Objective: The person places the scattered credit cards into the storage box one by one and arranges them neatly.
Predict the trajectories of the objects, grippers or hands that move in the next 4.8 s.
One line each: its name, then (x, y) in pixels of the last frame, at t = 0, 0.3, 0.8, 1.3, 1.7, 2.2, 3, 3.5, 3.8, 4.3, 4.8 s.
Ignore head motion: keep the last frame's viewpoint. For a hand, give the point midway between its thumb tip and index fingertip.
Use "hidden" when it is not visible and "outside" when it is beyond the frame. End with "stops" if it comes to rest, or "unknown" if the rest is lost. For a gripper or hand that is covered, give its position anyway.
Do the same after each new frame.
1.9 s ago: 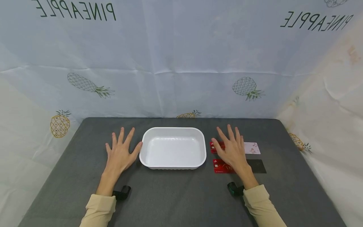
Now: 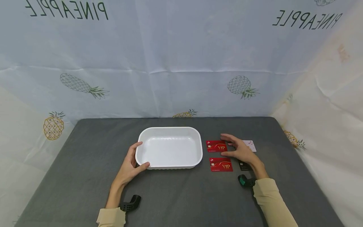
red VIP card: (217, 146) (217, 146) (217, 146) (217, 143) (217, 140) (211, 134) (173, 134) (160, 140) (158, 142) (156, 147) (156, 148)
right hand: (222, 145) (222, 145) (221, 147) (220, 145) (219, 142) (213, 136) (175, 135) (161, 140) (158, 142) (155, 147) (156, 149)

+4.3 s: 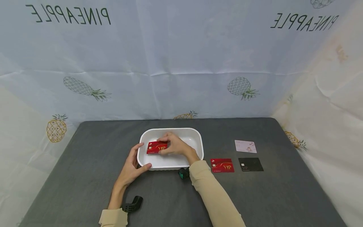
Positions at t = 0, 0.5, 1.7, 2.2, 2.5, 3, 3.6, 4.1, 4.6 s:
right hand: (157, 148) (157, 150) (157, 147) (154, 146) (154, 146) (158, 146) (164, 149) (173, 153) (185, 155)

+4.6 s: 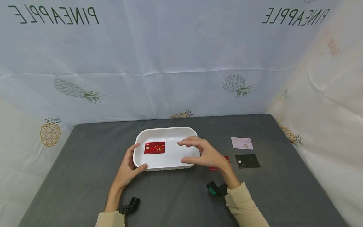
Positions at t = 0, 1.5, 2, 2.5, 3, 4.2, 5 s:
red VIP card: (220, 163) (220, 163) (220, 163) (219, 164) (219, 163) (218, 159) (213, 147)
right hand: (181, 154) (225, 163) (225, 163) (224, 164) (223, 165) (222, 162) (217, 150)

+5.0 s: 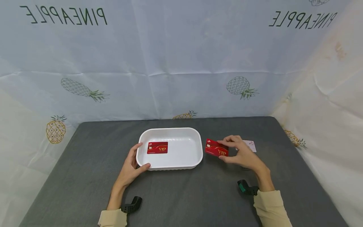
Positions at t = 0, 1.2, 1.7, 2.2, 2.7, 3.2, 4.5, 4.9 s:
red VIP card: (217, 149) (185, 142) (178, 141) (177, 143) (176, 145) (178, 146) stops
right hand: (220, 152) (187, 144) (180, 143) (177, 145) (176, 147) (178, 147) (178, 149) (174, 149)

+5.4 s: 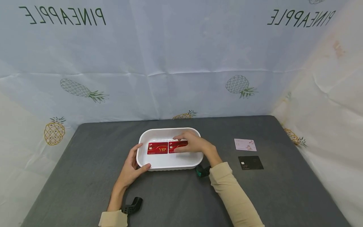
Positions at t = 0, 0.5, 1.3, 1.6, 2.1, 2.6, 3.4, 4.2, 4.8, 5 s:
right hand: (174, 147) (175, 144) (187, 139) (199, 136) (219, 137) (235, 141) (250, 146) stops

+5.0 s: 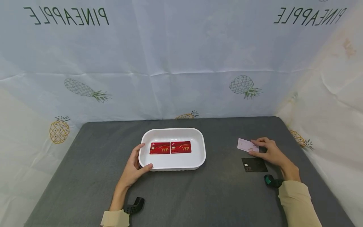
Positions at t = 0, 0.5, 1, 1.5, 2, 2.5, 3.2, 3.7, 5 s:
pale pink card: (248, 146) (249, 146) (248, 147) (248, 148) (248, 148) (248, 149) (248, 148) (238, 137) (193, 135)
right hand: (254, 149) (254, 150) (253, 151) (252, 151) (252, 152) (250, 152) (250, 150) (240, 140) (196, 137)

